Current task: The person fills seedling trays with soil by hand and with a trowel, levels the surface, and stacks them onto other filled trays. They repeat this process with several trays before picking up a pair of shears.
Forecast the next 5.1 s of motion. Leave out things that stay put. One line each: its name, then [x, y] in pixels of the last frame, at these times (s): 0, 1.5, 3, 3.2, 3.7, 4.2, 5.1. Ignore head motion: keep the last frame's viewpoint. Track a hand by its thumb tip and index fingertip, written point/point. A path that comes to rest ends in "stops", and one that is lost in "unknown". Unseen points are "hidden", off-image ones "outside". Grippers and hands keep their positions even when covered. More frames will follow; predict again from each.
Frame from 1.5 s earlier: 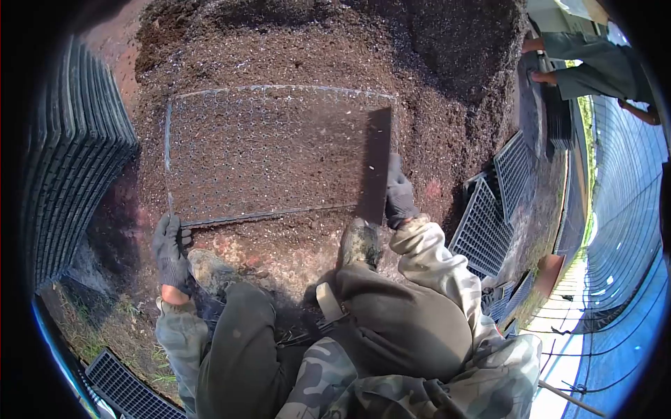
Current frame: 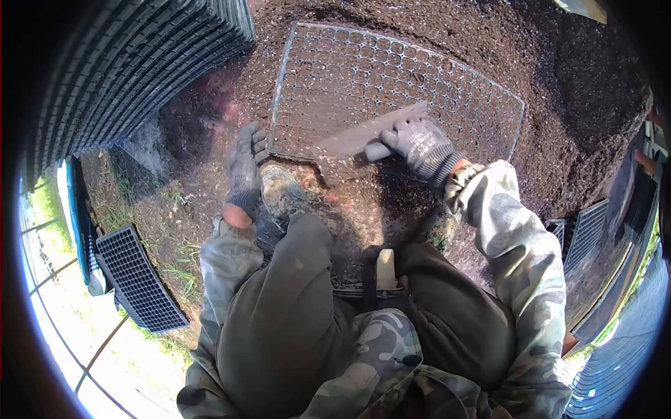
black plastic seedling tray: [393, 103] [398, 114] [406, 117] [406, 117] [406, 117] [406, 117] [420, 120]
flat rectangular metal trowel: [372, 134] [520, 211] stops
left hand: [244, 130]/[256, 128] [420, 58]/[424, 54] [348, 163]/[331, 123] [387, 177]/[393, 139] [267, 130]/[246, 116] [356, 170]/[350, 129] [272, 144]/[260, 127]
right hand: [398, 147]/[388, 139] [510, 164]/[516, 156] [421, 197]/[456, 166] [393, 186]/[418, 148] [342, 167]/[351, 127] [426, 194]/[447, 163] [499, 200]/[506, 184]

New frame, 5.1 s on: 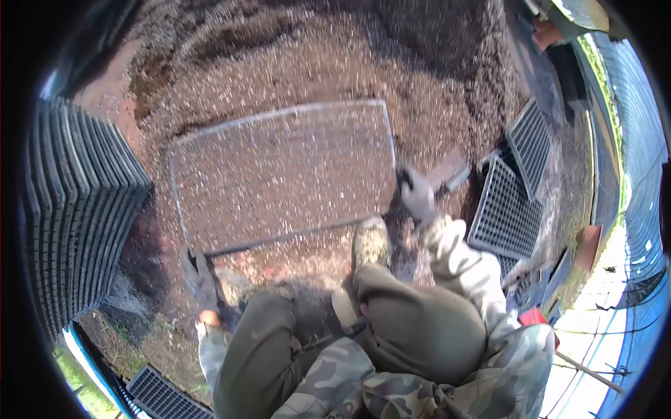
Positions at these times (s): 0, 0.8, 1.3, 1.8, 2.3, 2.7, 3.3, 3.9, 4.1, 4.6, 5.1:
black plastic seedling tray: [285, 174] [253, 154] hidden hidden hidden hidden hidden hidden hidden hidden hidden
black plastic seedling tray: [506, 212] [506, 212] [506, 212] [506, 212] [506, 212] [506, 212] [512, 213] [523, 175] [423, 77] [241, 179] [248, 175]
left hand: [199, 256]/[186, 247] [139, 241]/[141, 240] unknown
right hand: [404, 185]/[402, 167] [445, 177]/[434, 168] unknown

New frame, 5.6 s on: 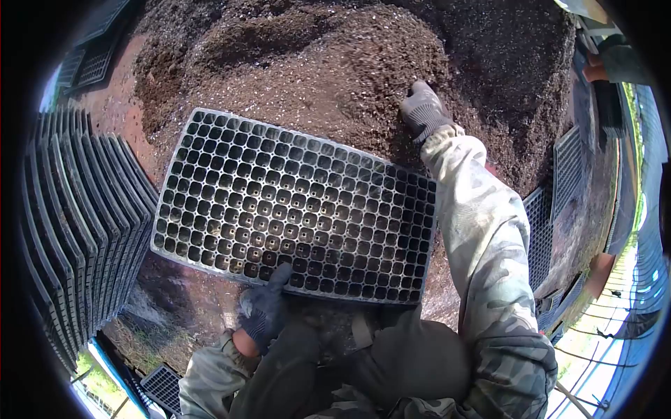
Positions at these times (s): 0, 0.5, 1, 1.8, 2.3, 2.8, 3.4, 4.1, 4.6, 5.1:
black plastic seedling tray: [296, 207] [303, 215] [304, 214] [320, 203] stops
flat rectangular metal trowel: [441, 191] [332, 149] [360, 144] [404, 137] [481, 208] [486, 204] stops
left hand: [280, 272]/[289, 268] [306, 272]/[317, 270] [264, 271]/[285, 279] [290, 279]/[304, 279] [341, 210]/[301, 158] [445, 213]/[448, 192] [296, 233]/[293, 207] [422, 233]/[434, 223] [414, 221]/[398, 187] [288, 241]/[280, 223]
right hand: [404, 99]/[410, 93] [374, 190]/[372, 181] [350, 1]/outside [390, 179]/[376, 159] [479, 214]/[483, 207] [478, 211]/[486, 205] stops

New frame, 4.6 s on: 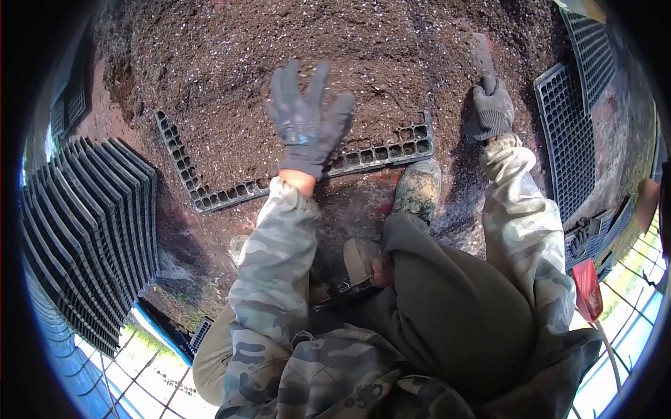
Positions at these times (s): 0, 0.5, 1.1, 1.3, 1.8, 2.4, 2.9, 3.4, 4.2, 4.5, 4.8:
black plastic seedling tray: [296, 124] [296, 124] [296, 124] [296, 124] [296, 124] [296, 124] [296, 124] [296, 124] [282, 109] [285, 126] [291, 113]
flat rectangular metal trowel: [483, 82] [486, 78] [489, 79] [490, 77] [489, 78] [486, 80] [486, 81] [487, 77] [220, 168] [200, 247] [181, 147]
left hand: [355, 98]/[327, 65] [241, 161]/[225, 145] [324, 165]/[314, 133] [208, 170]/[186, 167] [182, 108]/[167, 97] [398, 127]/[388, 86] [328, 169]/[340, 153] [219, 185]/[194, 183] [199, 204]/[199, 200] [210, 239]/[212, 225] [214, 228]/[218, 219]
right hand: [477, 86]/[486, 79] [475, 84]/[488, 79] [479, 89]/[490, 84] [478, 86]/[489, 79] [478, 86]/[490, 78] [477, 84]/[490, 82] [476, 83]/[488, 80] [476, 84]/[489, 78] [242, 124]/[254, 125] [203, 231]/[212, 226] [196, 112]/[201, 112]

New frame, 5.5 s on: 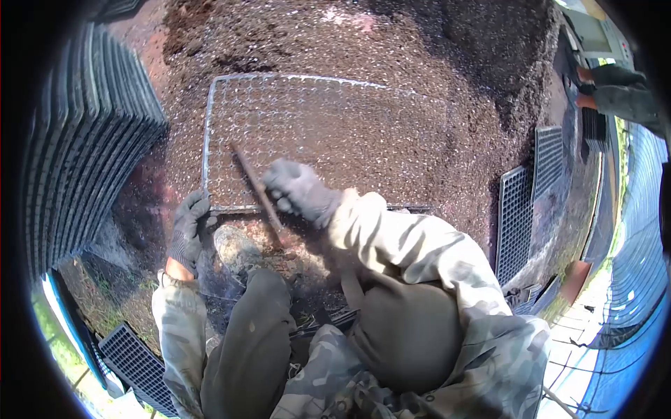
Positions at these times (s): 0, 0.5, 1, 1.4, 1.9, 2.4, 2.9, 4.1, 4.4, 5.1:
black plastic seedling tray: [327, 141] [327, 141] [313, 139] [314, 134] [309, 136] [310, 142] [305, 153] [315, 158] stops
flat rectangular metal trowel: [259, 193] [476, 175] [423, 151] [322, 109] [225, 140] [402, 179] [479, 185] stops
left hand: [205, 202]/[207, 195] [207, 204]/[209, 196] [203, 203]/[206, 191] [205, 201]/[207, 193] [188, 202]/[196, 195] [209, 203]/[206, 195] [206, 234]/[199, 214] [208, 222]/[201, 204] [207, 221]/[198, 203] [206, 225]/[204, 215]
right hand: [264, 174]/[276, 185] [485, 171]/[483, 175] [422, 149]/[430, 150] [317, 126]/[325, 119] [234, 147]/[234, 136] [417, 178]/[413, 172] [428, 148]/[427, 136] [456, 130]/[449, 119] [387, 94]/[377, 75] [437, 136]/[435, 123]

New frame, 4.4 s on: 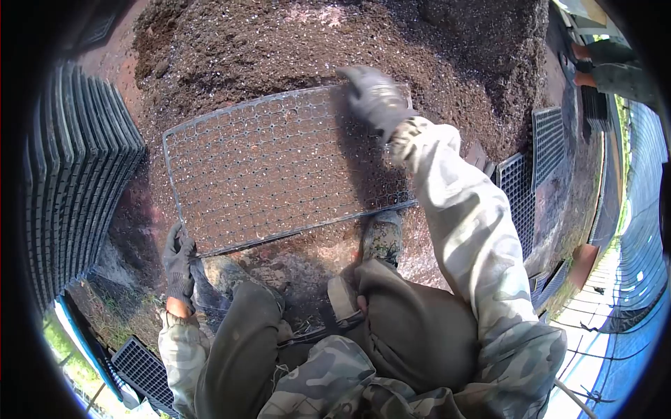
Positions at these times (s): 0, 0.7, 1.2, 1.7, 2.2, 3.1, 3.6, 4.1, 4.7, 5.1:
black plastic seedling tray: [291, 168] [293, 170] [280, 168] [131, 8] hidden hidden hidden hidden hidden hidden
black plastic seedling tray: [547, 142] [547, 142] [547, 142] [547, 142] [547, 142] [547, 142] [547, 142] [554, 145] [475, 81] [262, 128]
flat rectangular metal trowel: [477, 162] [477, 162] [477, 162] [477, 162] [477, 162] [477, 162] [477, 162] [477, 162] [472, 174] [469, 183]
left hand: [190, 240]/[181, 223] [190, 245]/[188, 234] [173, 249]/[171, 243] unknown
right hand: [353, 92]/[341, 73] [419, 130]/[417, 115] [434, 188]/[434, 185] [589, 78]/[571, 40] unknown

